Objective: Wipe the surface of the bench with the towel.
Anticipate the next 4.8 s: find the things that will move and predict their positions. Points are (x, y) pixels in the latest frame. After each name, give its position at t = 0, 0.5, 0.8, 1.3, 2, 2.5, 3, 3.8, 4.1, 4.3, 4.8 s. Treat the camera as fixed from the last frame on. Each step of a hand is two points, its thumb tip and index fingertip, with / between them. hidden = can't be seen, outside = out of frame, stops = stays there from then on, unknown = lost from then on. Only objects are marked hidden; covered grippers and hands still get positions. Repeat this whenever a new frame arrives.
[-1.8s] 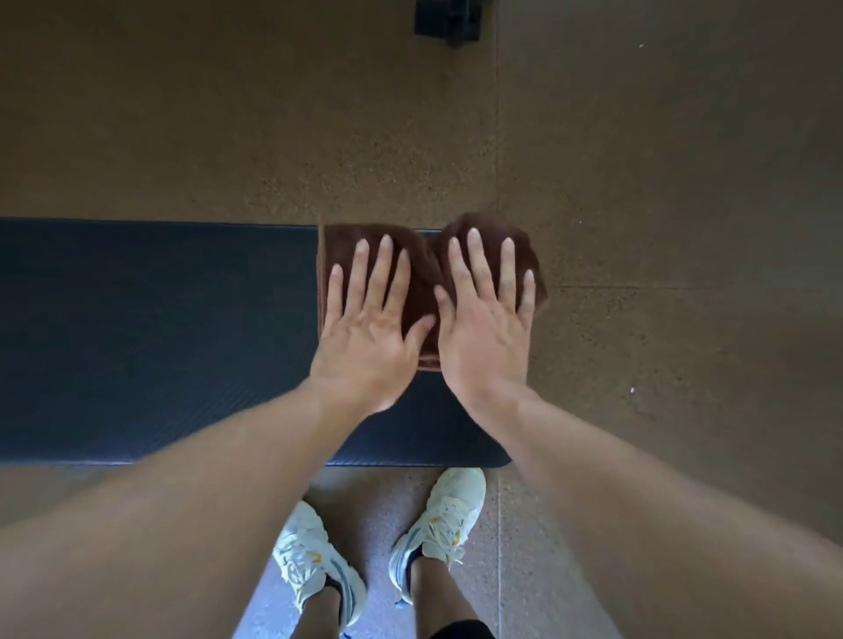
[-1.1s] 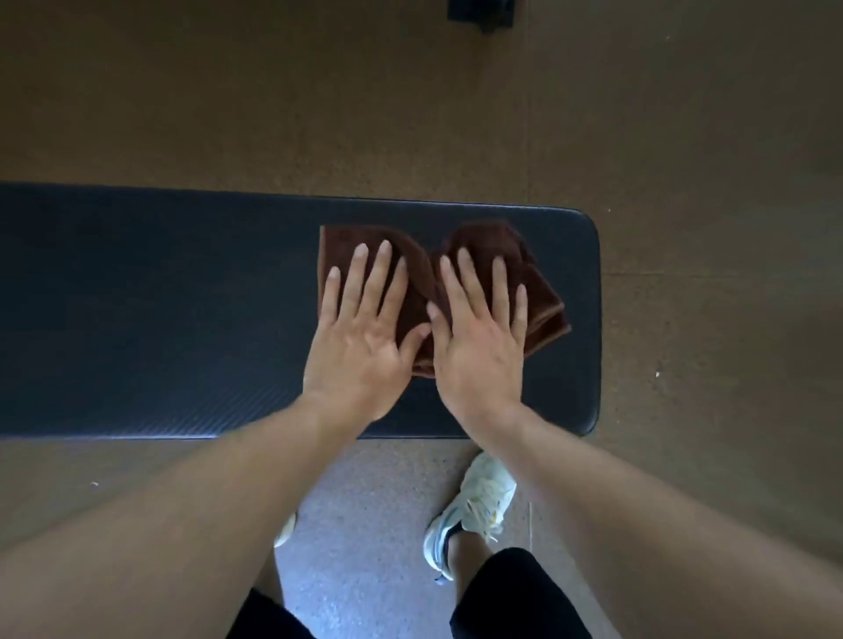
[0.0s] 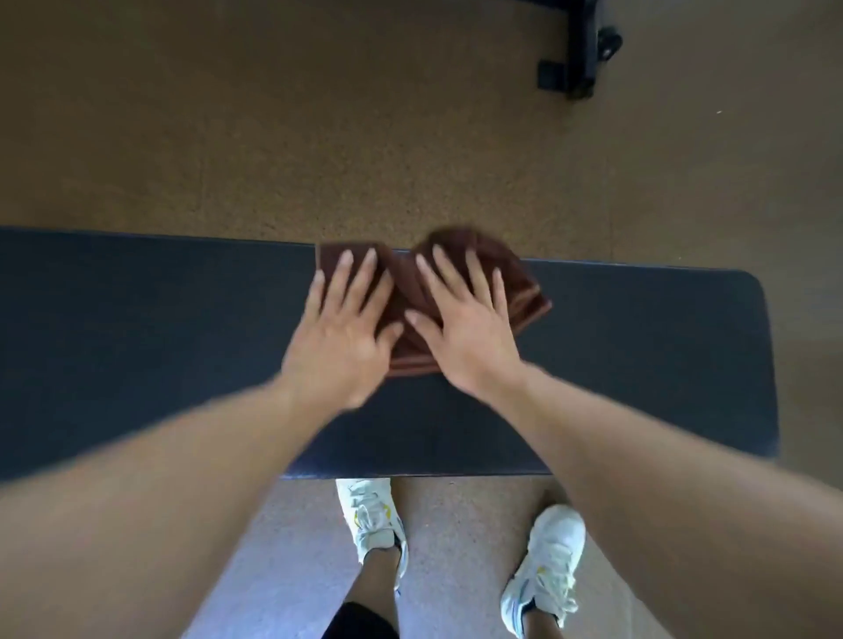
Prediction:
brown towel: (419, 298) (407, 428) (406, 431) (271, 273) (181, 263) (200, 419) (173, 403) outside outside outside outside
left hand: (397, 325)/(383, 274) (381, 480)/(367, 415) (380, 477)/(370, 413) (224, 298)/(231, 237) (142, 288)/(142, 227) (174, 507)/(153, 421) (147, 479)/(139, 416) outside outside outside outside
right hand: (413, 313)/(422, 263) (403, 461)/(407, 410) (398, 461)/(409, 405) (249, 287)/(270, 234) (163, 274)/(176, 222) (166, 470)/(177, 408) (146, 436)/(143, 379) outside outside outside outside

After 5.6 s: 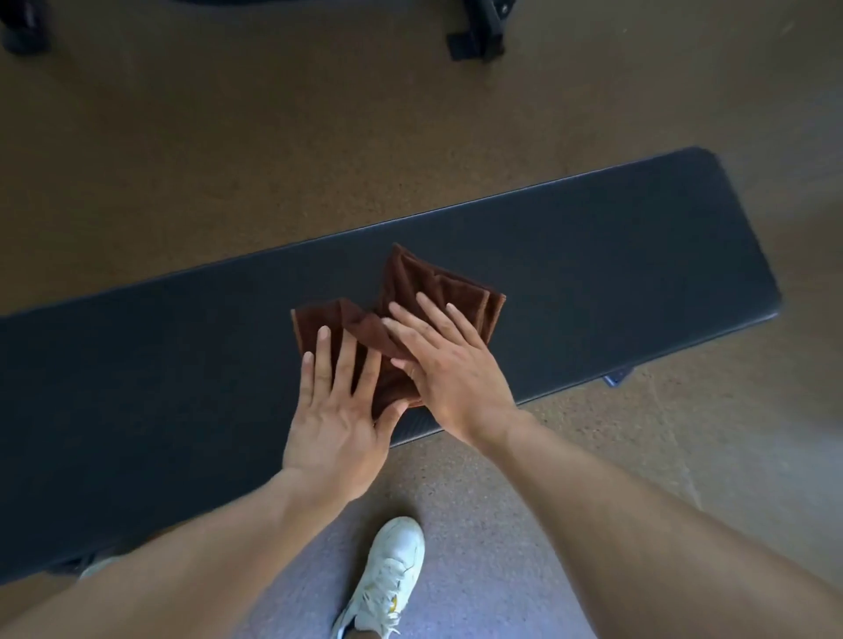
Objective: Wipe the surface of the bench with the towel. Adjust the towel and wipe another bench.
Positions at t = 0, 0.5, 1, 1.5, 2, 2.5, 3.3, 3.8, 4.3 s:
brown towel: (395, 328) (493, 352) (102, 437) (7, 362) (409, 237) (654, 206) (372, 424) outside hidden
left hand: (400, 403)/(369, 343) (473, 407)/(478, 336) (68, 534)/(78, 478) (11, 430)/outside (408, 277)/(390, 214) (646, 253)/(648, 194) (349, 529)/(351, 466) outside unknown
right hand: (400, 355)/(390, 316) (499, 383)/(500, 341) (68, 476)/(58, 428) outside (413, 245)/(401, 210) (662, 221)/(650, 191) (374, 462)/(350, 437) outside unknown

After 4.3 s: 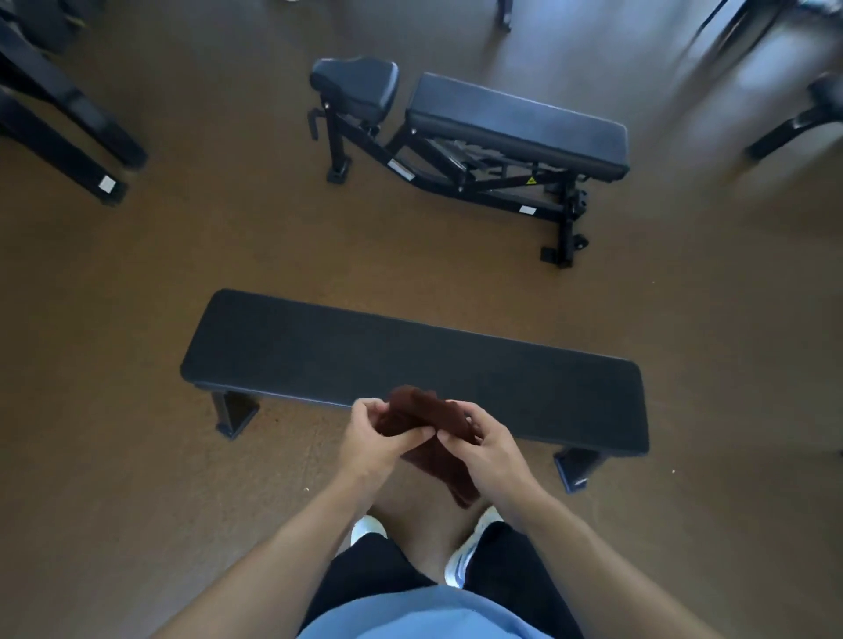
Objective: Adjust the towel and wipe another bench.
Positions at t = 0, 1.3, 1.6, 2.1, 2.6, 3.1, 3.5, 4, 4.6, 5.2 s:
brown towel: (428, 432) (814, 394) (836, 319) outside outside outside (759, 138) (664, 121) (619, 146) (611, 156)
left hand: (435, 435)/(397, 411) (818, 343)/(788, 364) (801, 312)/(785, 315) outside outside (837, 148)/(840, 144) (725, 137)/(731, 136) (648, 130)/(653, 124) (602, 138)/(600, 135) (583, 131)/(578, 129)
right hand: (443, 433)/(436, 407) (841, 425)/outside outside outside outside outside/(824, 171) (776, 127)/(762, 135) (673, 115)/(672, 106) (604, 151)/(603, 140) (598, 161)/(598, 151)

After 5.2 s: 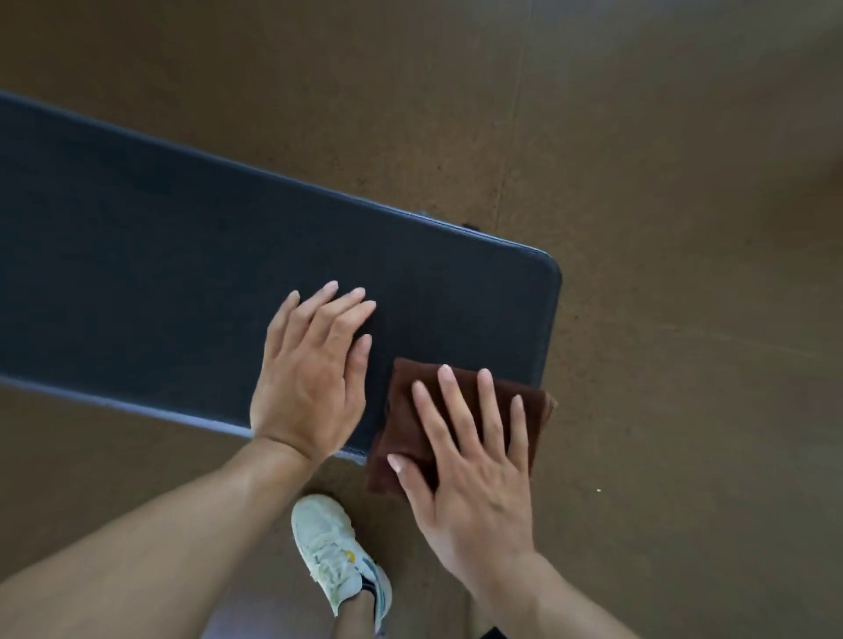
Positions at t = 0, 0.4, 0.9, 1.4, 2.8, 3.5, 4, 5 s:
brown towel: (456, 428) (486, 264) (478, 325) (445, 433) (193, 283) (281, 276) (279, 386) (129, 184)
left hand: (357, 333)/(359, 300) (359, 336)/(361, 301) (362, 336)/(361, 312) (358, 328)/(366, 304) (58, 320)/(50, 259) (135, 428)/(145, 306) (122, 453)/(150, 317) outside
right hand: (400, 461)/(423, 390) (440, 248)/(469, 202) (433, 321)/(450, 264) (391, 456)/(397, 391) (143, 276)/(174, 218) (232, 265)/(273, 213) (230, 385)/(261, 328) (61, 162)/(117, 123)

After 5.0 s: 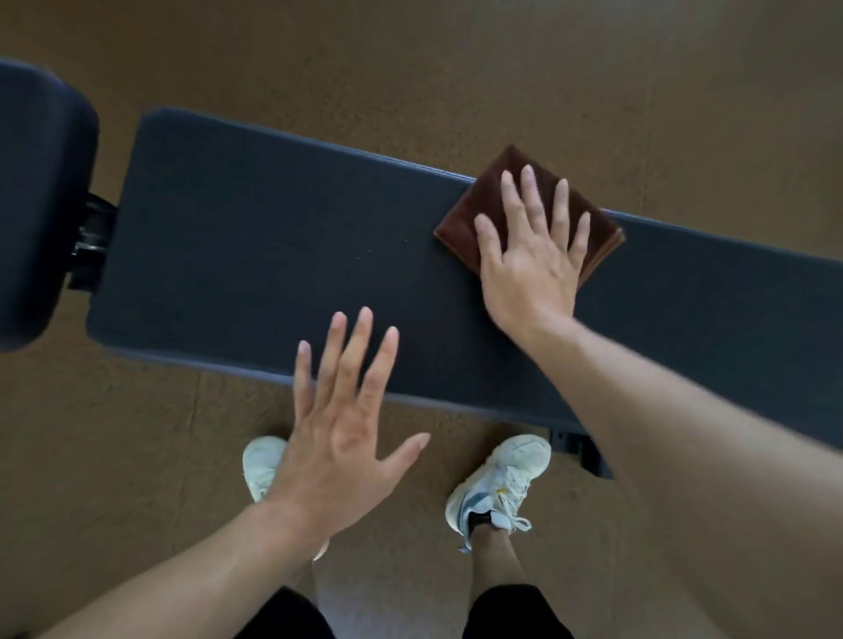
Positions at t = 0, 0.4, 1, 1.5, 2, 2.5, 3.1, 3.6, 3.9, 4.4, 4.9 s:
brown towel: (527, 235) (434, 304) (384, 312) (331, 351) (275, 269) (221, 144) (176, 133) (144, 319) (137, 183) (139, 131) (144, 109)
left hand: (424, 435)/(386, 328) (334, 436)/(298, 336) (207, 357)/(190, 277) (206, 327)/(183, 263) (162, 336)/(129, 285) (108, 323)/(82, 284) (59, 353)/(52, 311) outside outside (220, 255)/(115, 234) (221, 256)/(121, 238)
right hand: (483, 222)/(503, 182) (387, 299)/(403, 248) (340, 312)/(368, 260) (276, 388)/(295, 327) (227, 283)/(250, 227) (162, 136)/(182, 84) (112, 133)/(145, 97) (81, 384)/(105, 371) (78, 195)/(109, 196) (73, 101)/(134, 122) (106, 112)/(139, 82)

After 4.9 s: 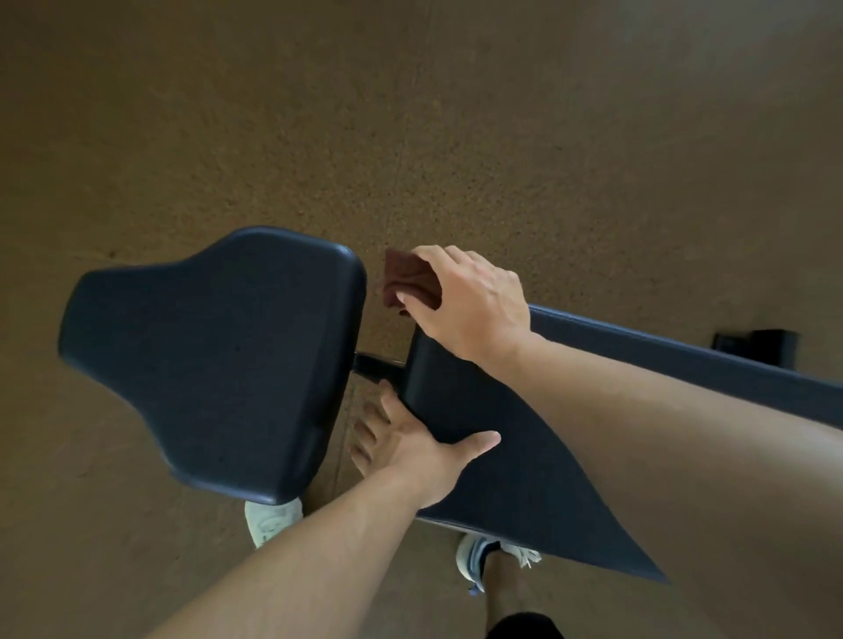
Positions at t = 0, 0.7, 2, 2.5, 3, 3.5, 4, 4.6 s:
brown towel: (428, 283) (437, 261) (200, 405) (254, 275) (202, 338) (101, 289) (211, 433) (187, 273)
left hand: (498, 429)/(378, 382) (313, 482)/(315, 434) (140, 425)/(146, 441) (71, 357)/(53, 327) (50, 321)/(63, 292) outside outside (64, 340)/(26, 282)
right hand: (404, 292)/(419, 254) (417, 250)/(451, 236) (253, 382)/(288, 339) (200, 278)/(251, 224) (153, 363)/(184, 296) (25, 308)/(66, 276) (196, 498)/(162, 451) (161, 305)/(178, 251)

